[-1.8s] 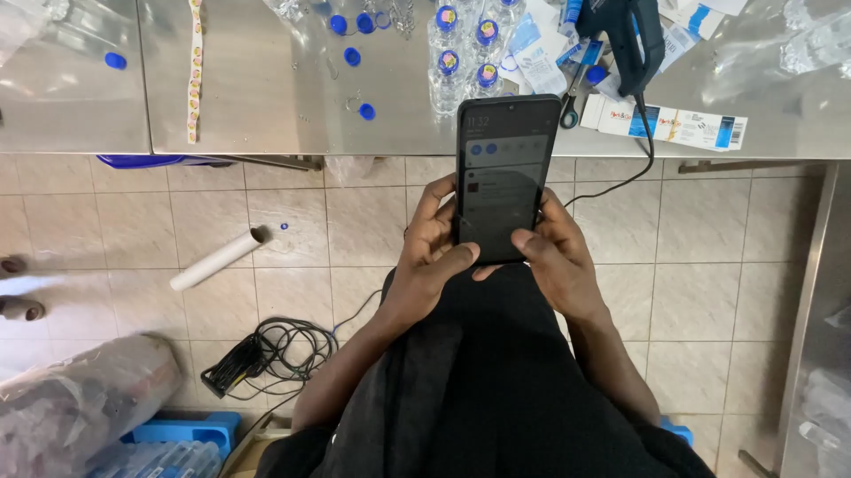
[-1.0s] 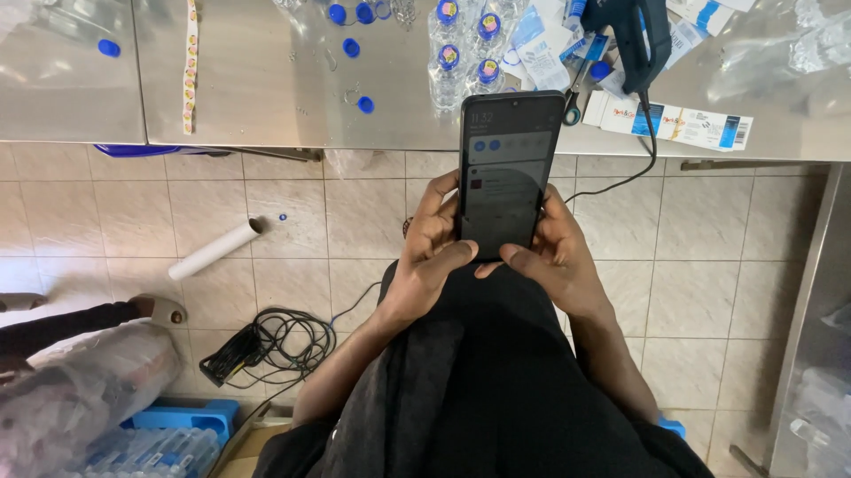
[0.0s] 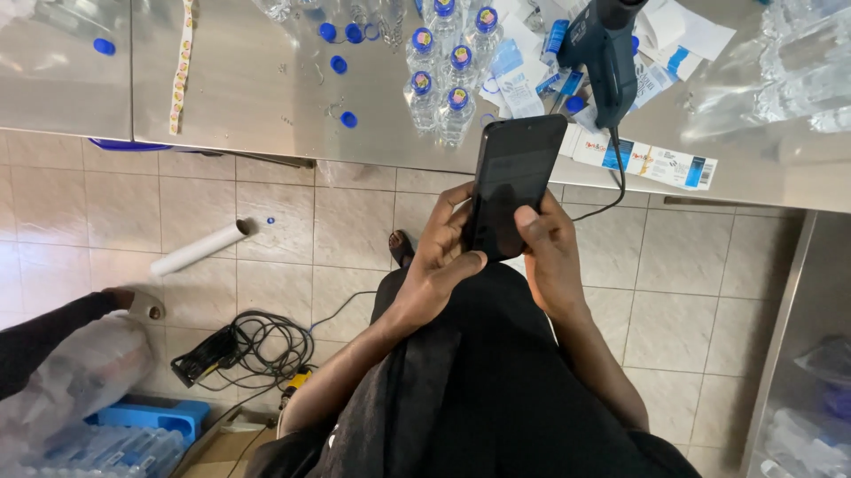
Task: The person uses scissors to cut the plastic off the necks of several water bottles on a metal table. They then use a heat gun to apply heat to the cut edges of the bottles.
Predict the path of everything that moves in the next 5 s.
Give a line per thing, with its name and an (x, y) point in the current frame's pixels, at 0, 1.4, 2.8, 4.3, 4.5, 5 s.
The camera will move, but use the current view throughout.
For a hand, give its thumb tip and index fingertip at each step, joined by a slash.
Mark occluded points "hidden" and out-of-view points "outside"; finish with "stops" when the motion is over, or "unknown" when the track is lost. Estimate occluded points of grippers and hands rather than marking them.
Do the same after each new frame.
black smartphone: (515, 186) (507, 258) hidden hidden hidden hidden
black-handled scissors: (564, 93) (564, 93) (564, 93) (432, 88) (426, 90) (402, 69)
left hand: (482, 256)/(484, 185) (489, 283)/(497, 287) (400, 176)/(408, 175) (418, 88)/(402, 57) (417, 86)/(401, 55) (425, 100)/(401, 61)
right hand: (518, 206)/(503, 176) (499, 274)/(521, 267) (517, 155)/(521, 160) (458, 126)/(448, 102) (444, 137)/(438, 108) (417, 114)/(416, 73)

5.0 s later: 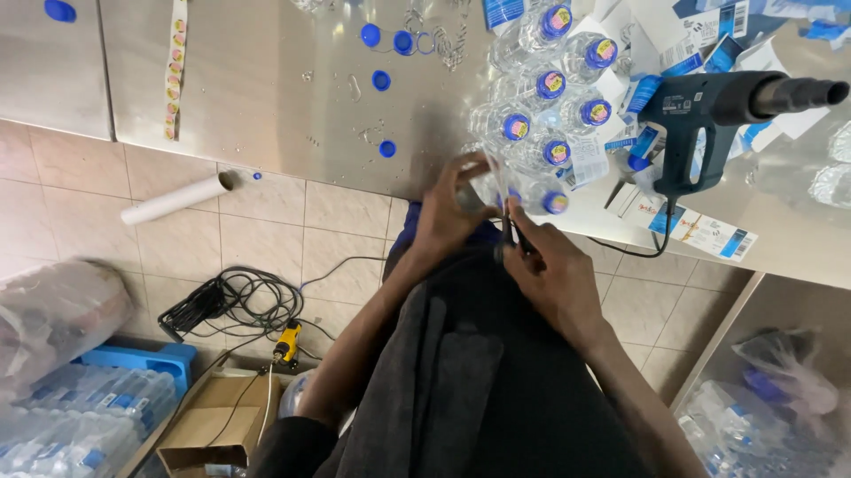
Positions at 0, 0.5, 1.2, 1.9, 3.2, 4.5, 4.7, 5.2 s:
black-handled scissors: (507, 215) (745, 244) (523, 193) (502, 171) (545, 191) (534, 203) (521, 201) (536, 192)
clear bottle with stickered blue cap: (487, 195) (472, 166) (473, 158) (475, 161) (481, 179) (489, 176) stops
left hand: (507, 209)/(483, 151) (492, 178)/(480, 148) (475, 161)/(468, 156) (460, 147)/(458, 143) (506, 184)/(510, 168) (522, 145)/(526, 110) (520, 142)/(521, 106) (530, 148)/(512, 118)
right hand: (508, 249)/(514, 202) (693, 249)/(738, 237) (494, 207)/(535, 172) (477, 177)/(511, 155) (512, 175)/(546, 171) (560, 221)/(495, 200) (549, 218)/(494, 205) (554, 221)/(499, 193)

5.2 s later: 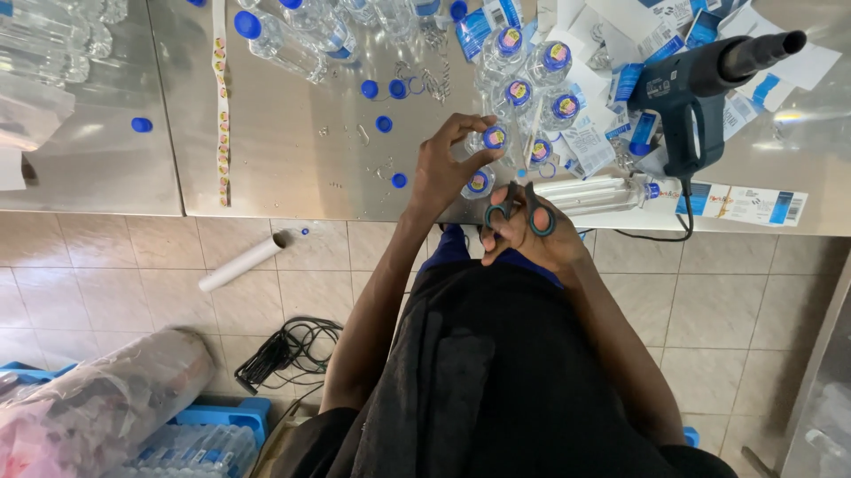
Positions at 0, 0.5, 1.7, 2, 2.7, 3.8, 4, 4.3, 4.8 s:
black-handled scissors: (523, 190) (591, 189) (506, 212) (511, 202) (520, 202) (547, 167) (621, 175) (586, 186) (507, 140)
left hand: (507, 152)/(487, 130) (486, 138)/(487, 130) (495, 155)/(503, 123) (505, 159)/(500, 130) (501, 163)/(488, 122) (508, 162)/(504, 128) (501, 159)/(495, 126) (496, 144)/(488, 138) (492, 140)/(485, 138)
right hand: (542, 212)/(490, 198) (558, 207)/(579, 178) (500, 247)/(511, 178) (510, 238)/(511, 176) (532, 231)/(514, 172) (523, 191)/(539, 153) (579, 187)/(607, 163) (559, 184)/(589, 162) (499, 153)/(512, 128)

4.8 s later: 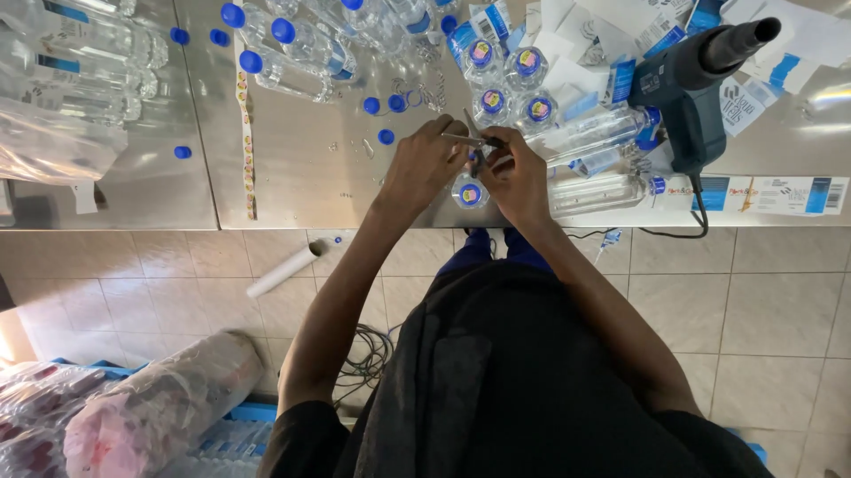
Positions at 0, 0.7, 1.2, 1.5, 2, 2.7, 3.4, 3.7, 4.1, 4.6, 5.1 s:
black-handled scissors: (481, 145) (482, 148) (481, 147) (481, 153) (470, 167) (462, 180) (463, 209) (523, 161) (483, 219) (468, 230) (489, 235)
clear bottle with stickered blue cap: (469, 193) (469, 193) (469, 193) (469, 193) (469, 193) (469, 193) (469, 193) (469, 193) (449, 249) stops
left hand: (468, 145)/(463, 144) (464, 150)/(463, 147) (453, 139)/(468, 129) (463, 134)/(468, 125) (469, 136)/(469, 136) (472, 171)/(478, 140) (476, 158)/(480, 124) (486, 162)/(483, 128) (437, 135)/(442, 115) (426, 196)/(434, 191) (415, 179)/(425, 166)
right hand: (474, 158)/(486, 133) (472, 169)/(484, 134) (478, 168)/(483, 132) (479, 172)/(480, 139) (476, 167)/(472, 141) (506, 158)/(474, 158) (484, 200)/(464, 189) (504, 161)/(518, 144) (476, 205)/(474, 193) (457, 249)/(462, 218) (475, 260)/(474, 226)

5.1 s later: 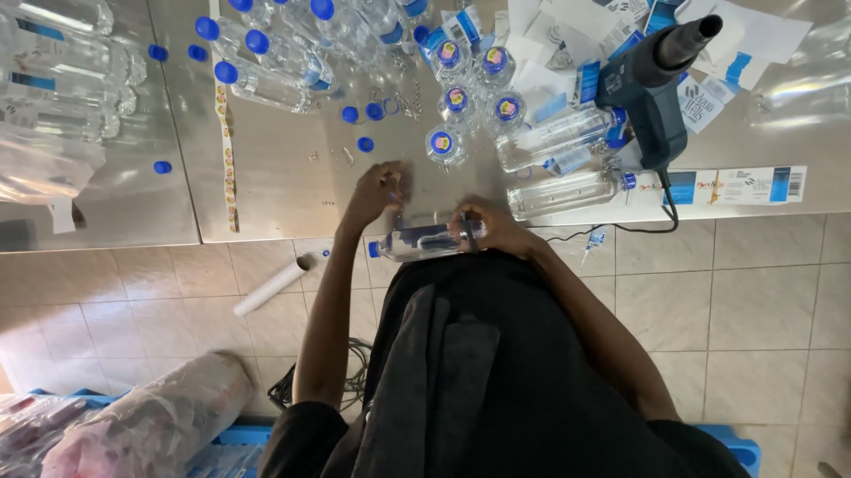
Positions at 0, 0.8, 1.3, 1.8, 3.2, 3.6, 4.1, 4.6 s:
black-handled scissors: (468, 230) (555, 140) (519, 162) (642, 217) (468, 200) (468, 205) (469, 206) (471, 211)
clear bottle with stickered blue cap: (425, 242) (401, 188) (392, 152) stops
clear bottle with stickered blue cap: (569, 194) (569, 194) (569, 194) (583, 193) (457, 214) (462, 214) (461, 210) (456, 211)
left hand: (393, 178)/(403, 165) (421, 204)/(393, 171) (415, 173)/(370, 136) (579, 200)/(601, 169) (449, 215)/(453, 208) (441, 213)/(445, 212) (452, 204)/(448, 198) (446, 202)/(445, 201)
right hand: (455, 254)/(453, 221) (518, 152)/(551, 119) (487, 171)/(513, 136) (641, 205)/(668, 200) (444, 229)/(463, 188) (446, 225)/(461, 187) (446, 225)/(462, 193) (448, 228)/(464, 201)

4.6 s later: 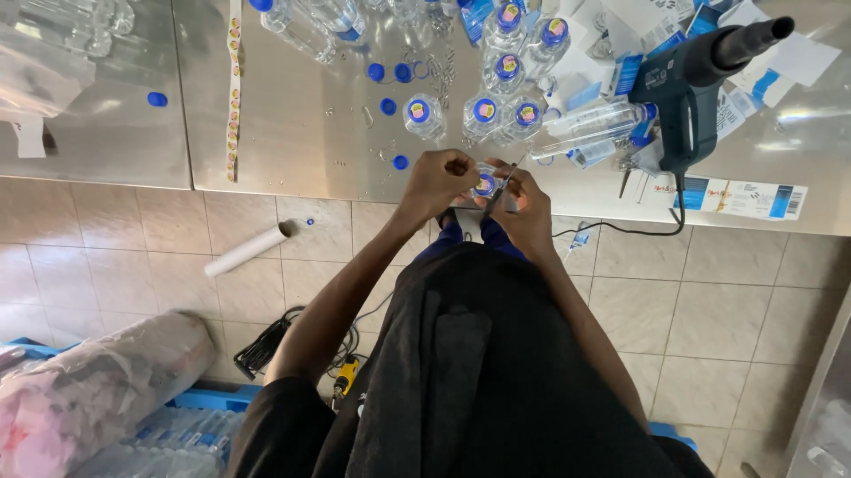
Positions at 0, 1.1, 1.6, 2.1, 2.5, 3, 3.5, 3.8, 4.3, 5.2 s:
black-handled scissors: (503, 186) (556, 173) (501, 175) (496, 174) (500, 171) (497, 176) (492, 182) (492, 182) (482, 187) (498, 168)
clear bottle with stickered blue cap: (487, 183) (492, 169) (464, 169) (466, 170) (472, 172) (479, 175) (475, 174) (472, 176) (458, 181) (475, 156)
left hand: (480, 172)/(476, 173) (444, 191)/(454, 185) (458, 164)/(459, 141) (463, 175)/(467, 174) (480, 181)/(478, 179) (488, 148)/(487, 148) (455, 142)/(460, 141) (446, 148)/(449, 146) (436, 160)/(440, 156) (417, 165)/(415, 146)
right hand: (477, 200)/(496, 174) (515, 187)/(539, 160) (466, 190)/(493, 165) (460, 187)/(488, 161) (475, 182)/(493, 154) (470, 186)/(500, 153) (460, 195)/(490, 152) (462, 194)/(488, 152) (451, 198)/(479, 156) (466, 174)/(494, 149)

